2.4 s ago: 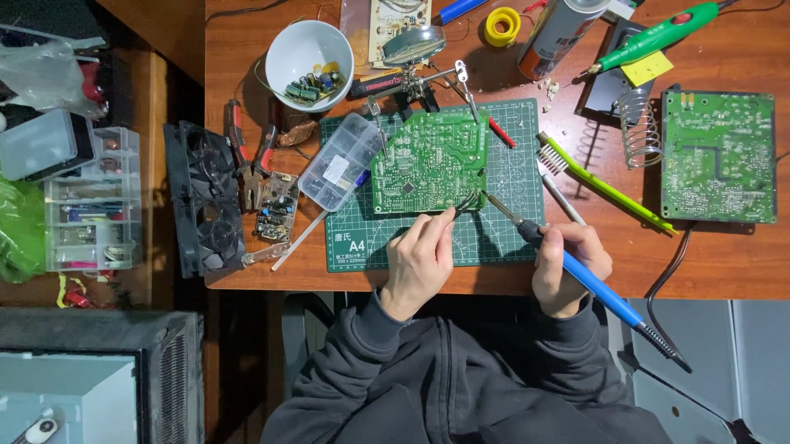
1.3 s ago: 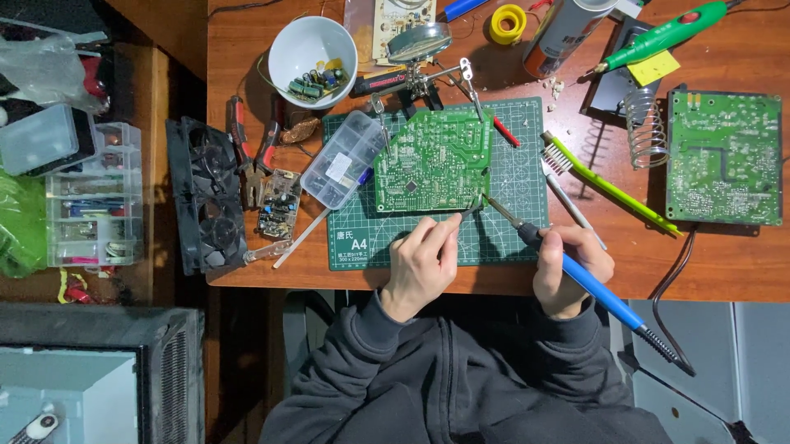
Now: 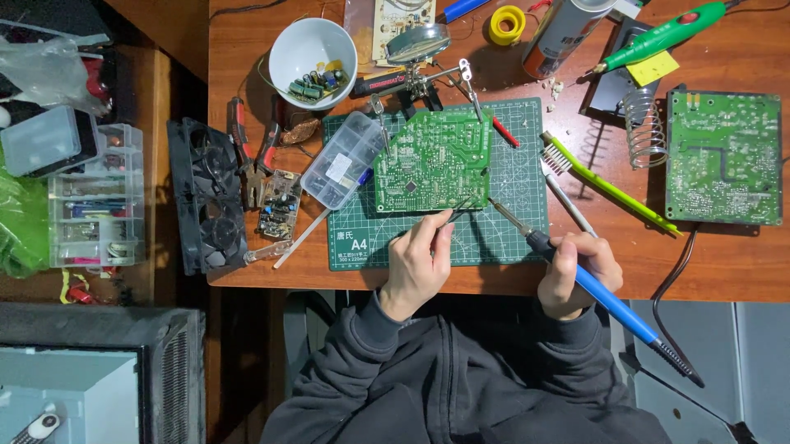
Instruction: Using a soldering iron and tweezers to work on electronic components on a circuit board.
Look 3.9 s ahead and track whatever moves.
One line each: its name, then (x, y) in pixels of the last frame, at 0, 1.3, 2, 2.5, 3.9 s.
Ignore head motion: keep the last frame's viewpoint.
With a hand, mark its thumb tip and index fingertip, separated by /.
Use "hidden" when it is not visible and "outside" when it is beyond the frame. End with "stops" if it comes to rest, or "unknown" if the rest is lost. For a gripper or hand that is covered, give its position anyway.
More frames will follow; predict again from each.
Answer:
blue soldering iron: (590, 284) (590, 281) (583, 290) (602, 283) (600, 269)
left hand: (447, 224)/(452, 215) (444, 223)/(452, 213) (437, 223)/(448, 217) (430, 223)/(443, 215) (427, 225)/(439, 214)
right hand: (573, 237)/(559, 239) (572, 238)/(560, 238) (563, 249)/(555, 251) (589, 248)/(576, 249) (563, 226)/(560, 236)

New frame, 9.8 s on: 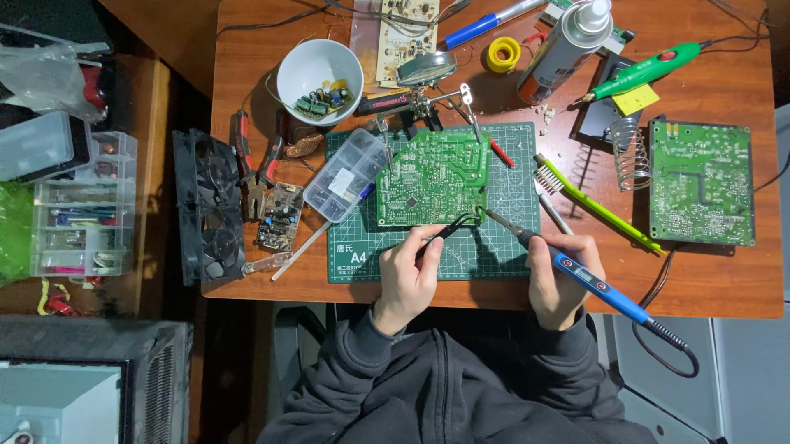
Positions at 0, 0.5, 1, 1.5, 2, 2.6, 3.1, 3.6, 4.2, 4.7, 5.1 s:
blue soldering iron: (574, 270) (573, 270) (574, 271) (573, 270) (573, 270) (573, 271) (574, 271) (590, 267) (576, 262) (579, 269) (569, 268)

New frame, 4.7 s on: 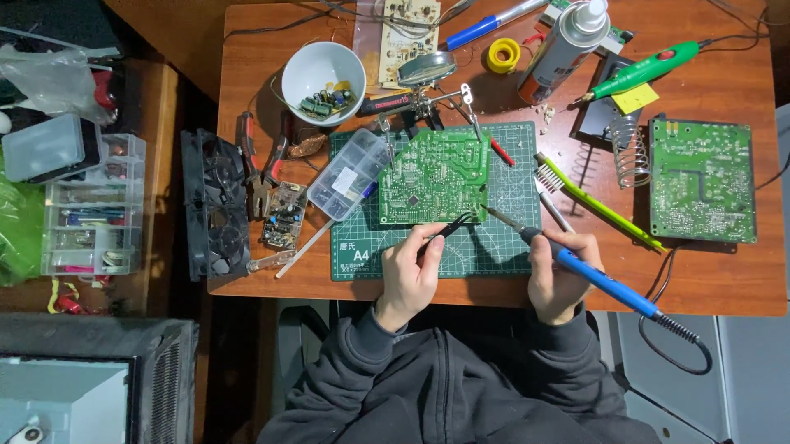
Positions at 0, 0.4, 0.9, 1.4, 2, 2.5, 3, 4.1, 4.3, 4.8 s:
blue soldering iron: (579, 265) (570, 265) (567, 264) (569, 267) (567, 270) (563, 272) (561, 269) (564, 274) stops

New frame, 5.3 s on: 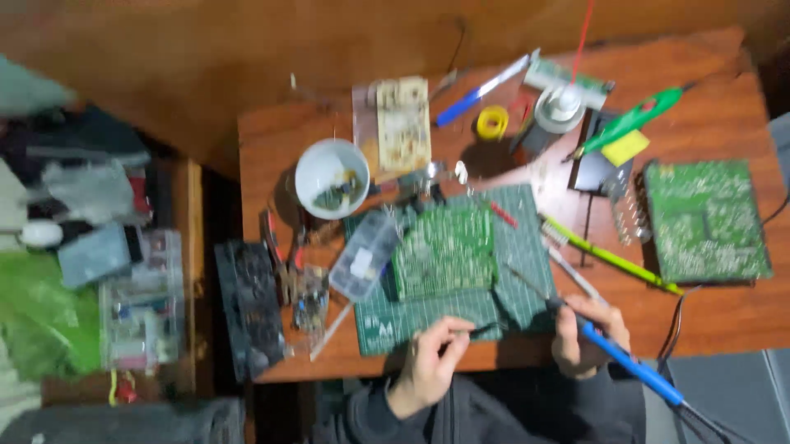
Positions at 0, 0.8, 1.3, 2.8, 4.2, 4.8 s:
blue soldering iron: (597, 338) (580, 316) (581, 316) (580, 319) stops
black curved tweezers: (465, 335) (451, 284) stops
left hand: (464, 336)/(474, 330) (443, 290)/(453, 282) stops
right hand: (569, 310)/(575, 301) (553, 276)/(559, 280) (554, 275)/(560, 281) (547, 280)/(554, 283) (553, 284)/(559, 287) (555, 285)/(559, 286)

